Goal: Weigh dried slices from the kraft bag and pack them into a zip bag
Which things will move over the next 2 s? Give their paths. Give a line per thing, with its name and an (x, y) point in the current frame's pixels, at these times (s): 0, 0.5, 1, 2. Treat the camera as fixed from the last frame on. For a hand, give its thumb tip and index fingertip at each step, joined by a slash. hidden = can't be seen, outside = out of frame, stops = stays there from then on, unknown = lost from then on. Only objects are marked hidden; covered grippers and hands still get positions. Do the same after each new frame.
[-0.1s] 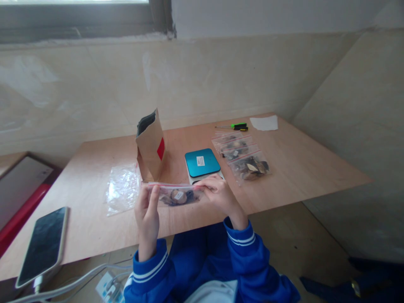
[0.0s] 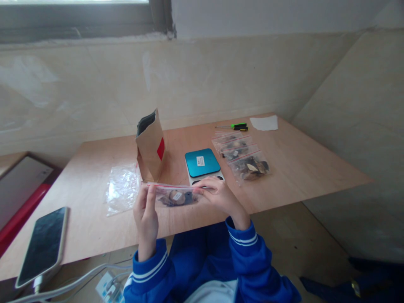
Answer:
clear zip bag of dried slices: (177, 196) (182, 195) (253, 175) (250, 164)
left hand: (153, 187)/(159, 194) (152, 190)/(158, 192) (146, 188)/(159, 192) (146, 140)/(147, 138)
right hand: (194, 189)/(191, 191) (207, 182)/(201, 185) (267, 159)/(268, 158) (230, 170)/(233, 154)

